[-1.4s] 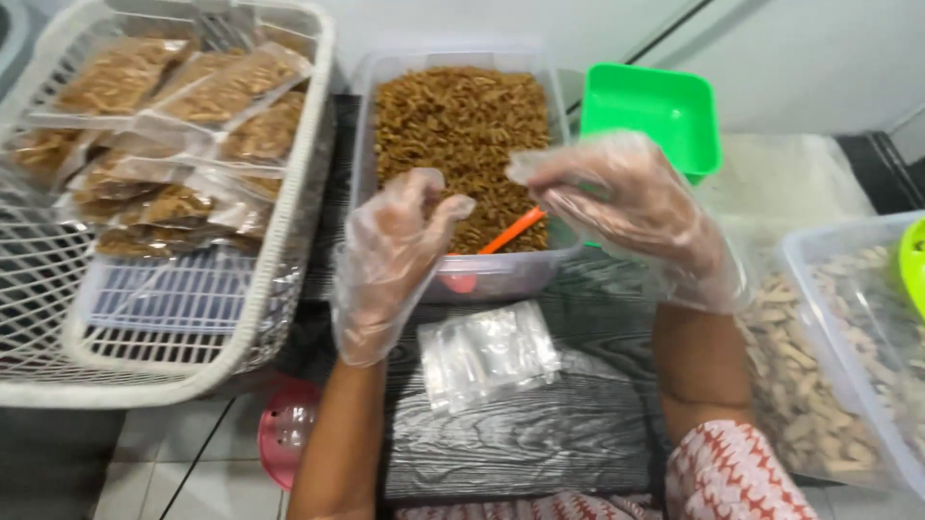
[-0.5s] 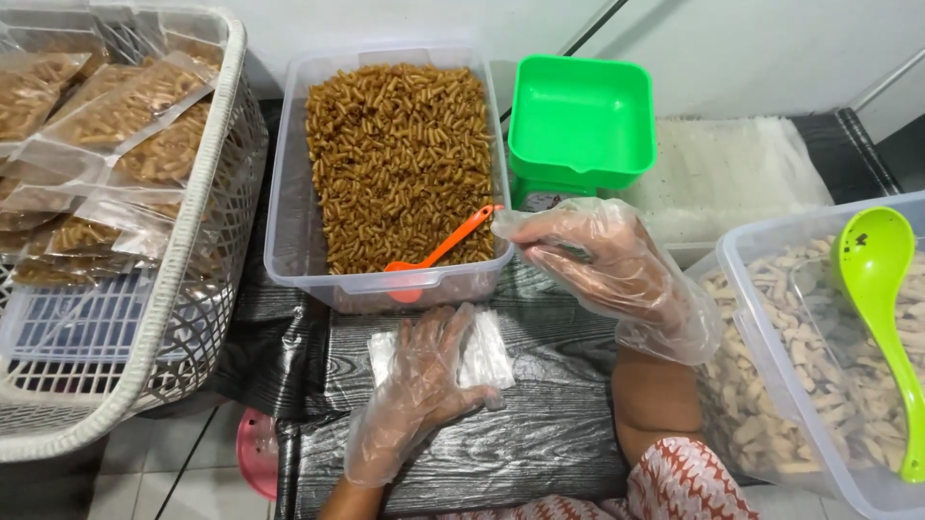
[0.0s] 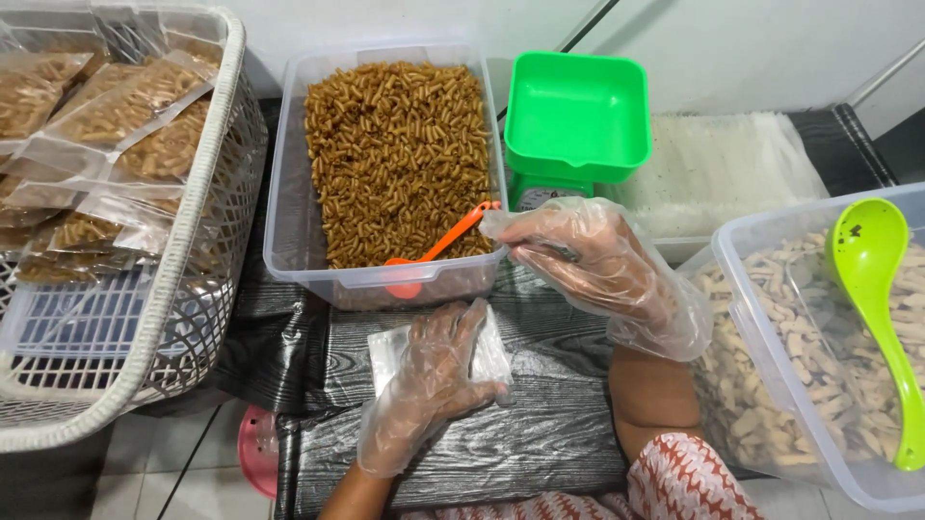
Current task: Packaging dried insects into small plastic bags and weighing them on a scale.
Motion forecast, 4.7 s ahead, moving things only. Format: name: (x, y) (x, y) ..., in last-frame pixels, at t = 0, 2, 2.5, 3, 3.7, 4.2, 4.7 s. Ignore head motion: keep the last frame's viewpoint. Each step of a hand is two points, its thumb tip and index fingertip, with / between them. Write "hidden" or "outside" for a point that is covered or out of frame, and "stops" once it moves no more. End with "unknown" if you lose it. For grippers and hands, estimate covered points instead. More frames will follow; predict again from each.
small clear plastic bag: (442, 357) (439, 390) (441, 397) (435, 371) (421, 372) (412, 356) (389, 389)
left hand: (509, 392)/(478, 302) (373, 397)/(444, 283) (407, 411)/(451, 294) (411, 411)/(424, 287) (425, 432)/(408, 312) (426, 417)/(407, 312) (432, 413)/(427, 351)
right hand: (519, 251)/(506, 235) (444, 310)/(419, 331) (446, 332)/(436, 317) (438, 340)/(432, 320) (443, 362)/(404, 314) (452, 347)/(424, 311) (434, 377)/(399, 362)

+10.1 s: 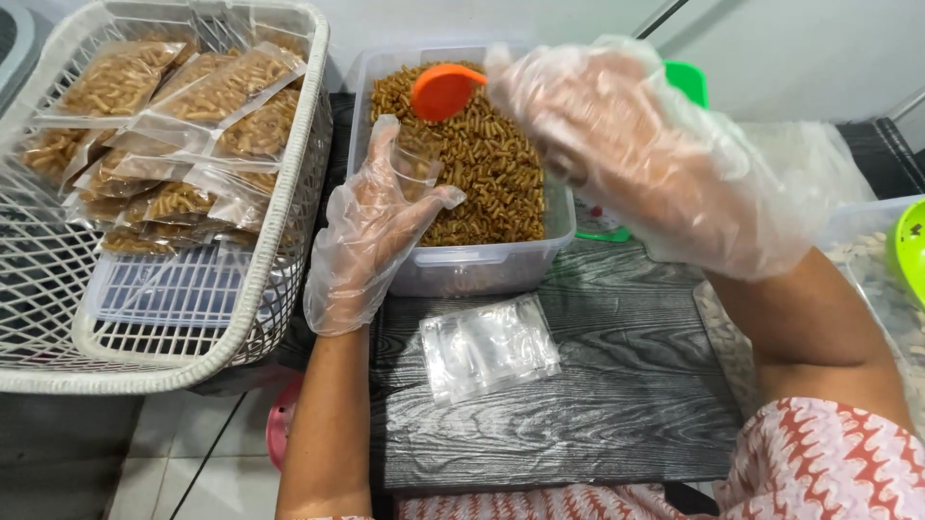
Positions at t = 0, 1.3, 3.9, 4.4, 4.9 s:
orange plastic scoop: (474, 78) (449, 235) (438, 236) stops
left hand: (365, 147)/(399, 125) (450, 188)/(386, 114) (389, 134)/(458, 161) (464, 202)/(400, 124) (459, 201)/(398, 126)
right hand: (552, 105)/(523, 49) (441, 200)/(423, 192) (455, 213)/(440, 215) (465, 219)/(438, 191) (467, 233)/(438, 210)

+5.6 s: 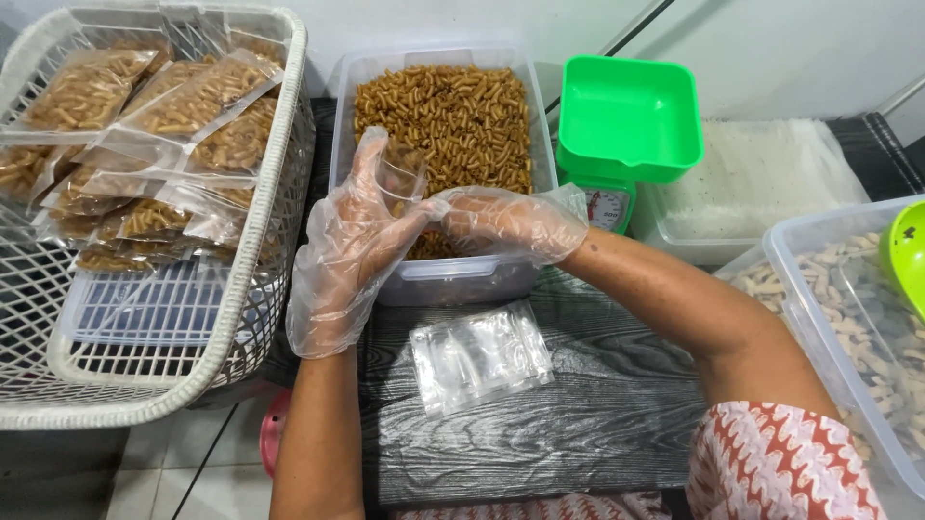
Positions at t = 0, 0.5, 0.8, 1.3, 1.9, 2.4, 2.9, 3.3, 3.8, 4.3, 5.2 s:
orange plastic scoop: (423, 248) (424, 252) (427, 253) (430, 246) (432, 246) (433, 244) (432, 246) (433, 239) (433, 244) (436, 244) (440, 228)
left hand: (443, 205)/(378, 129) (407, 200)/(404, 140) (452, 213)/(381, 133) (403, 190)/(411, 158) (413, 196)/(402, 141) (439, 197)/(370, 125) (381, 145)/(448, 189) (425, 186)/(404, 138) (435, 195)/(384, 132) (436, 192)/(377, 127) (443, 204)/(381, 130)
right hand: (446, 234)/(427, 221) (464, 240)/(440, 215) (475, 264)/(447, 237) (429, 227)/(438, 231) (433, 234)/(425, 224) (420, 208)/(438, 229) (427, 212)/(438, 232) (430, 200)/(440, 228) (440, 226)/(444, 223) (420, 203)/(436, 232) (416, 251)/(421, 248)

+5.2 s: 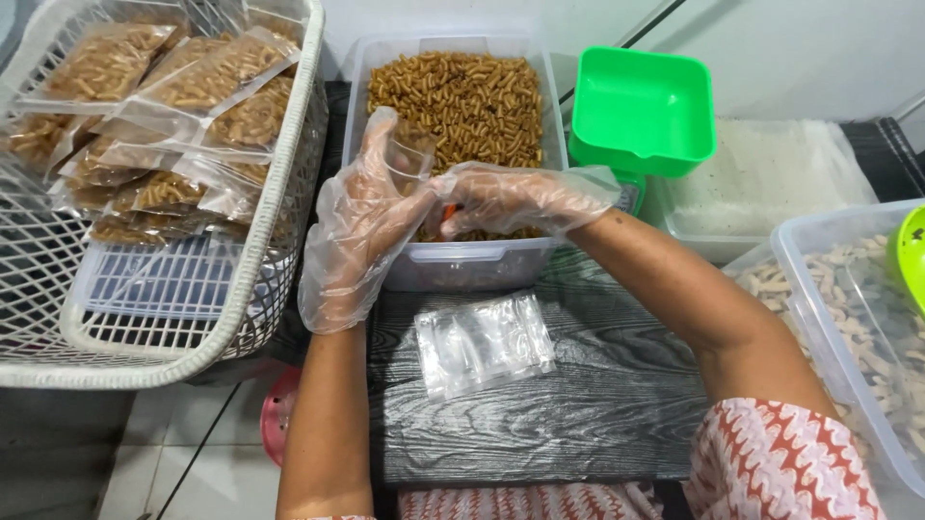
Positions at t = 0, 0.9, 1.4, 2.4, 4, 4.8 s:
orange plastic scoop: (449, 215) (503, 88) (464, 105) (475, 224) (475, 81) (477, 225)
left hand: (454, 190)/(396, 115) (380, 137)/(404, 125) (450, 187)/(424, 126) (395, 124)/(425, 139) (377, 163)/(400, 124) (394, 122)/(395, 154)
right hand: (425, 237)/(430, 234) (555, 30)/(536, 58) (487, 113)/(486, 106) (480, 215)/(476, 218) (498, 102)/(497, 76) (479, 226)/(477, 229)

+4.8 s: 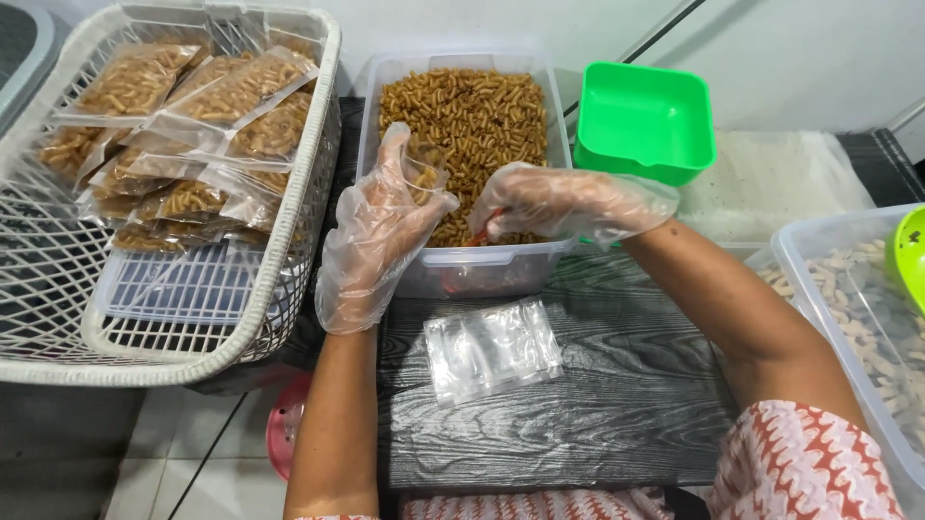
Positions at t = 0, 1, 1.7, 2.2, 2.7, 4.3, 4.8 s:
orange plastic scoop: (483, 231) (482, 98) (475, 110) (465, 176) (482, 235) (494, 134) (490, 243)
left hand: (404, 134)/(408, 162) (449, 187)/(416, 144) (462, 199)/(406, 114) (396, 172)/(393, 125) (447, 194)/(410, 145) (403, 138)/(452, 189) (431, 164)/(398, 121)
right hand: (485, 232)/(483, 235) (525, 33)/(511, 81) (557, 98)/(495, 118) (464, 161)/(470, 174) (487, 218)/(485, 223) (514, 109)/(518, 114) (500, 190)/(510, 188)

